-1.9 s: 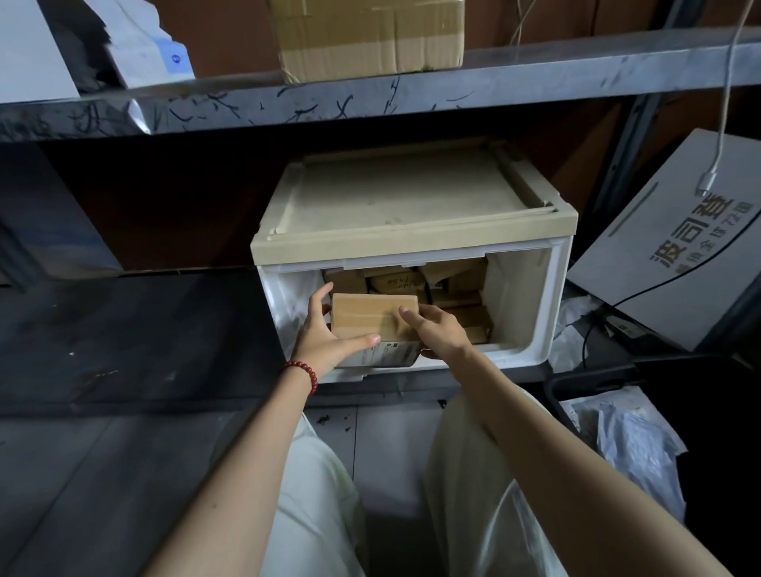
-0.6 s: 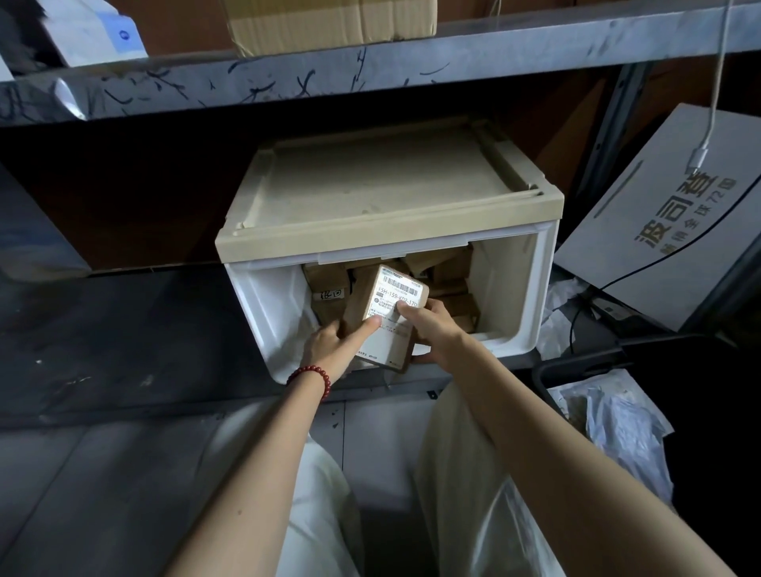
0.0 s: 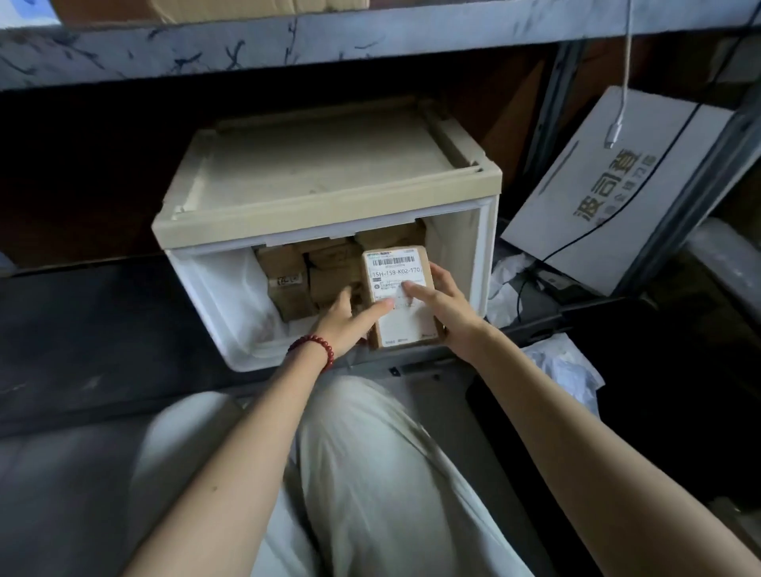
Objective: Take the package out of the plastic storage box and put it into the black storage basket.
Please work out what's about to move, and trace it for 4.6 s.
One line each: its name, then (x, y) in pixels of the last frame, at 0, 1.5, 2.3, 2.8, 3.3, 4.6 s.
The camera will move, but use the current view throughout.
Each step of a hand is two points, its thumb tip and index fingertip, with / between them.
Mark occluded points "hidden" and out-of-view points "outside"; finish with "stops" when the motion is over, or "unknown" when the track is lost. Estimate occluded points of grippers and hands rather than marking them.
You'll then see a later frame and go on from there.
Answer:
small cardboard box with large white label: (400, 297) (713, 552) (671, 555) (673, 549) (661, 559) hidden
left hand: (397, 291)/(351, 283) (712, 527)/(695, 496) (625, 522)/(664, 507) (657, 528)/(640, 489) (537, 362)/(520, 349) (329, 311)/(319, 292)
right hand: (404, 288)/(417, 264) (718, 538)/(743, 537) (669, 554)/(704, 566) (673, 529)/(706, 513) (564, 377)/(578, 359) (356, 307)/(383, 279)

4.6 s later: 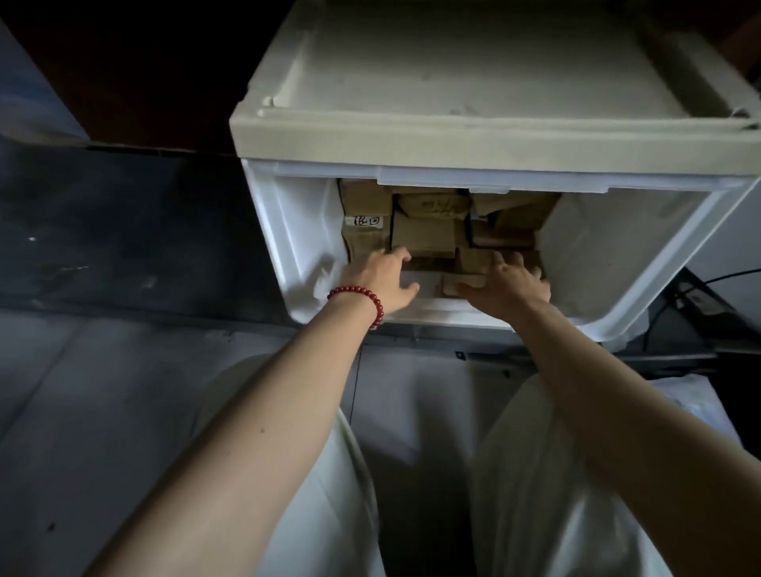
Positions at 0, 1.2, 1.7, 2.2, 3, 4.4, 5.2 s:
flat cardboard box with small stickers: (478, 285) (459, 249) (415, 271) (407, 261) (413, 276) (545, 337) outside
left hand: (418, 279)/(408, 250) (439, 255)/(421, 209) (378, 245)/(335, 200) (356, 238)/(308, 210) (413, 257)/(357, 225) (529, 323)/(452, 273) outside
right hand: (452, 281)/(491, 252) (474, 245)/(502, 233) (463, 245)/(499, 219) (445, 258)/(482, 239) (471, 241)/(476, 252) (599, 329)/(586, 325) outside

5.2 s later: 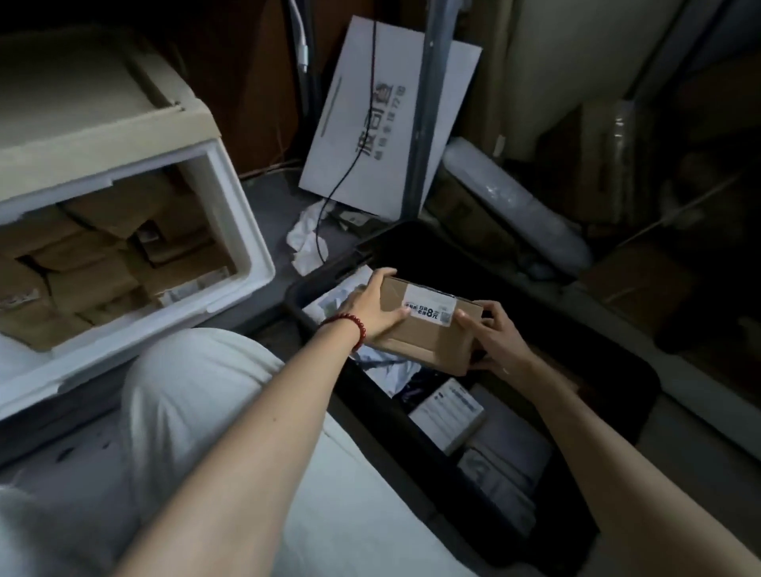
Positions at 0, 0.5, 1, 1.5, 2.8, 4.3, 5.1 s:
flat cardboard box with small stickers: (426, 325) (494, 401) (518, 454) (508, 474) (505, 477) hidden hidden
left hand: (410, 309)/(394, 273) (477, 380)/(467, 353) (502, 429)/(494, 405) (480, 455)/(508, 422) (411, 359)/(404, 342) (19, 365)/(8, 342) (154, 301)/(145, 271)
right hand: (455, 312)/(464, 309) (511, 377)/(522, 386) (508, 423)/(515, 414) (507, 452)/(516, 442) (453, 382)/(465, 370) (70, 333)/(103, 289) (166, 291)/(179, 254)

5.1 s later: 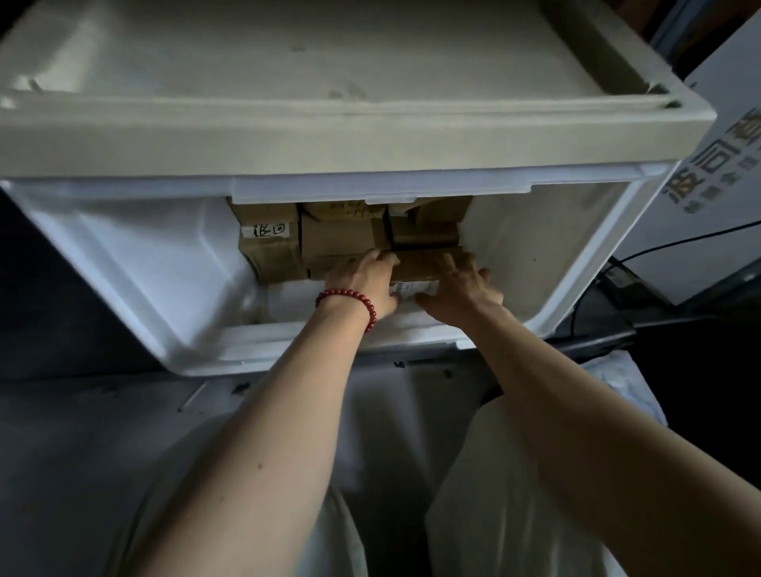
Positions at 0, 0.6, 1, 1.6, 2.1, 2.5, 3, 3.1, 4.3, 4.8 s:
small taped cardboard box with shipping label: (422, 270) (421, 269) (424, 273) (415, 272) (369, 263) (326, 310) (302, 292) (302, 294) (319, 288) (337, 275)
left hand: (397, 299)/(396, 257) (400, 297)/(403, 246) (389, 295)/(397, 252) (389, 295)/(393, 253) (348, 297)/(345, 235) (308, 325)/(270, 246) (250, 259)/(198, 246) (248, 259)/(205, 244) (286, 282)/(212, 241) (319, 310)/(248, 252)
right hand: (414, 294)/(437, 253) (414, 294)/(445, 248) (423, 296)/(455, 242) (432, 286)/(431, 247) (380, 293)/(396, 231) (347, 334)/(376, 242) (313, 304)/(386, 236) (320, 297)/(387, 238) (354, 293)/(375, 279) (375, 257)/(382, 298)

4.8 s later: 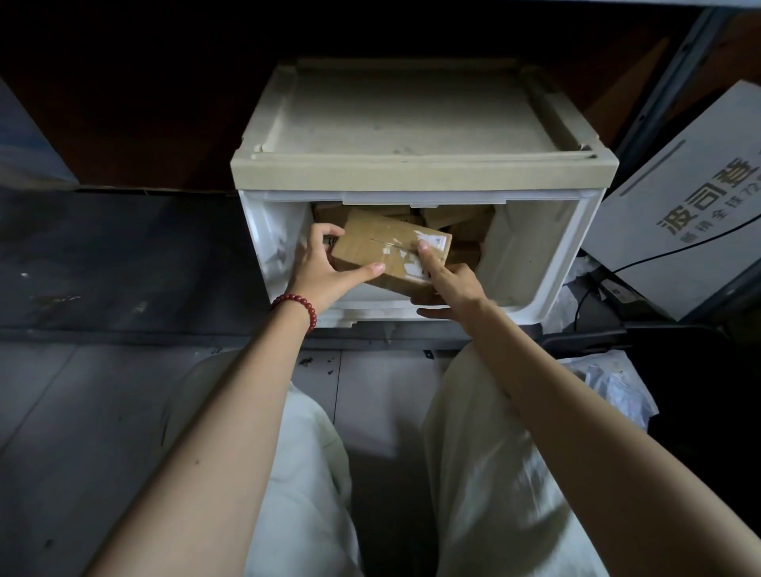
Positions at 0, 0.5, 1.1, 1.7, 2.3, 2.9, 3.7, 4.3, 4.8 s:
small taped cardboard box with shipping label: (390, 253) (395, 259) (498, 304) (717, 464) outside outside outside hidden hidden
left hand: (380, 266)/(343, 234) (369, 282)/(351, 232) (475, 281)/(446, 250) (686, 435)/(680, 386) outside outside outside (558, 348)/(546, 333) (360, 269)/(352, 257)
right hand: (414, 240)/(417, 276) (418, 246)/(435, 261) (516, 306)/(532, 295) (744, 456)/outside outside outside outside (571, 354)/(582, 341) (412, 272)/(435, 255)

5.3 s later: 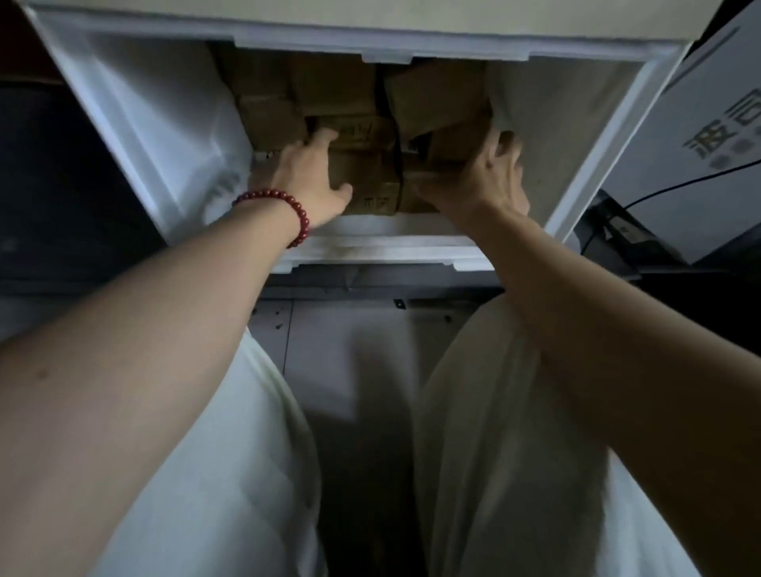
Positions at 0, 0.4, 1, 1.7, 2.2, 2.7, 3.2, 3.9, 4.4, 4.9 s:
larger worn cardboard box with shipping label: (436, 99) (436, 99) (437, 91) (436, 125) (389, 140) (307, 146) (308, 160) (321, 214) (284, 228) (243, 246)
left hand: (349, 182)/(334, 129) (392, 147)/(367, 83) (409, 127)/(373, 71) (433, 119)/(373, 92) (378, 169)/(324, 117) (273, 181)/(222, 112) (294, 159)/(227, 94) (248, 121)/(206, 64) (201, 159)/(193, 118) (153, 184)/(220, 213)
right hand: (413, 171)/(484, 117) (418, 149)/(502, 78) (423, 135)/(491, 79) (415, 145)/(490, 118) (385, 185)/(449, 156) (316, 203)/(375, 144) (324, 178)/(377, 151) (387, 112)/(391, 143) (371, 143)/(365, 164) (357, 180)/(325, 160)

